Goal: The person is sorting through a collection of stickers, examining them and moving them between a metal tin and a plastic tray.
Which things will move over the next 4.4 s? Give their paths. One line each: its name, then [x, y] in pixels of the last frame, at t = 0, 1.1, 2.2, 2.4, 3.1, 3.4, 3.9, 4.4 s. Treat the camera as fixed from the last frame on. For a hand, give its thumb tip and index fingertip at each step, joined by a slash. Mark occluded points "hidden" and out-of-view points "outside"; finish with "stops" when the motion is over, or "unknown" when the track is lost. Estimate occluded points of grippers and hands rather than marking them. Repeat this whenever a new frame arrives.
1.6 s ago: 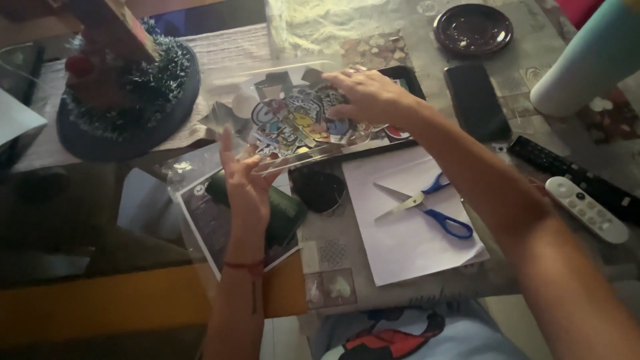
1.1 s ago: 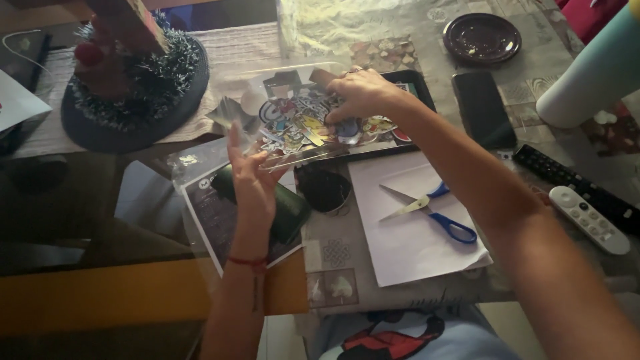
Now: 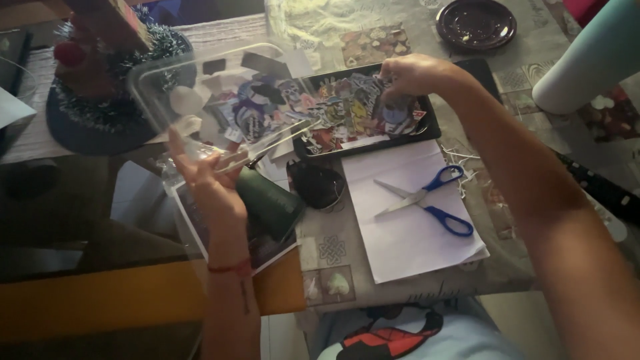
clear plastic lid with stickers on it: [226, 104] [258, 103] [249, 100] [235, 101] [218, 83] [212, 78] [193, 79] [188, 83]
bunch of loose colorful stickers: [345, 105] [303, 105] [339, 106] [343, 107] [349, 109] [352, 110] stops
left hand: [220, 157]/[172, 129] [244, 149]/[197, 120] [244, 153]/[193, 118] [230, 153]/[176, 118] [225, 158]/[166, 122] [234, 156]/[173, 126] [218, 156]/[154, 131] [218, 156]/[152, 130]
right hand: [382, 101]/[382, 81] [336, 107]/[318, 93] [322, 124]/[300, 119] [328, 125]/[307, 121] [322, 112]/[289, 98] [333, 113]/[305, 110] [339, 133]/[318, 114] [322, 116]/[326, 104]

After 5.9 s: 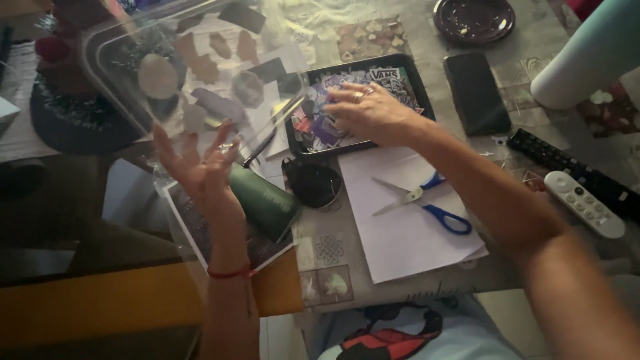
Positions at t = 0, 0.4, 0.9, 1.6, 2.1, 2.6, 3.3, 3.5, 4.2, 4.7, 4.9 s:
clear plastic lid with stickers on it: [196, 76] [192, 72] [193, 75] [205, 70] [216, 72] [229, 77] [349, 68] [376, 67] [355, 99] [352, 103] [353, 97]
left hand: [226, 156]/[149, 132] [210, 146]/[150, 129] [200, 146]/[144, 129] [209, 146]/[155, 127] [217, 147]/[167, 124] [224, 146]/[180, 120] [266, 140]/[265, 104] [271, 102]/[276, 96] [281, 106]/[291, 95] [284, 115]/[280, 99] [289, 113]/[282, 96]
right hand: [340, 126]/[323, 106] [420, 78]/[422, 58] [380, 118]/[358, 110] [446, 92]/[499, 54] [479, 67]/[510, 50] [503, 56]/[507, 41] [431, 75]/[432, 85] [446, 67]/[450, 54] [425, 87]/[420, 69] [417, 90]/[424, 76] [417, 84]/[420, 73]

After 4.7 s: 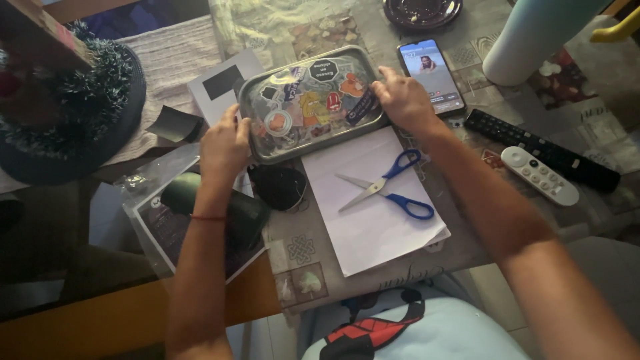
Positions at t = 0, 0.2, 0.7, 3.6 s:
clear plastic lid with stickers on it: [312, 102] [312, 96] [311, 86] [311, 86]
black plastic tray: [313, 109] [313, 103] [313, 93] [313, 93]
left hand: [245, 123]/[240, 107] [251, 120]/[244, 104] [244, 111]/[222, 96] unknown
right hand: [373, 82]/[380, 66] [373, 75]/[376, 65] [382, 76]/[385, 60] [577, 296]/[555, 305]

